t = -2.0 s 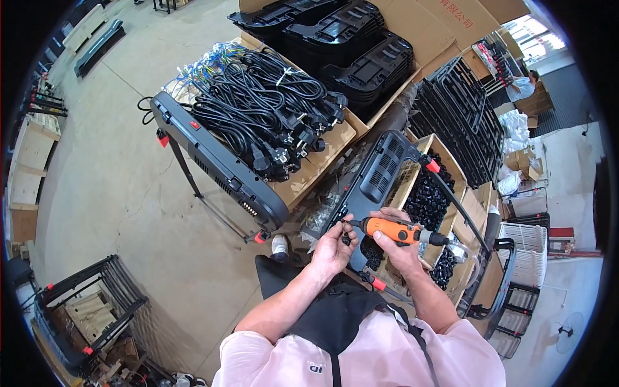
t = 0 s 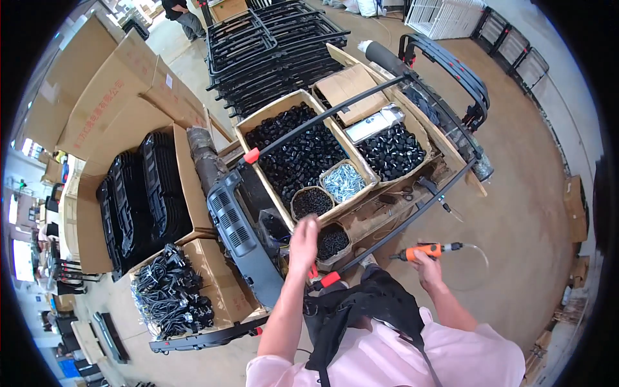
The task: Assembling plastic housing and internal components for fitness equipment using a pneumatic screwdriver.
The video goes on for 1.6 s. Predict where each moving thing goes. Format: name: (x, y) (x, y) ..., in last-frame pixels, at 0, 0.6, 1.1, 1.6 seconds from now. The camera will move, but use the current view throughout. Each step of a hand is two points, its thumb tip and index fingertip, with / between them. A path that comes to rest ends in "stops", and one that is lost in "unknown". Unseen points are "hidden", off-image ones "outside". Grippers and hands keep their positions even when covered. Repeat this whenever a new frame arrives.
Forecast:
orange pneumatic screwdriver: (426, 252) (369, 217) stops
treadmill handle frame with gray console housing: (242, 237) (242, 244) (245, 251) (250, 242)
left hand: (309, 223)/(311, 218) (344, 251)/(337, 267) (345, 246)/(338, 252) (333, 262)/(344, 254)
right hand: (415, 252)/(418, 243) (367, 220)/(361, 227) (332, 150)/(326, 146) (290, 121)/(299, 116)

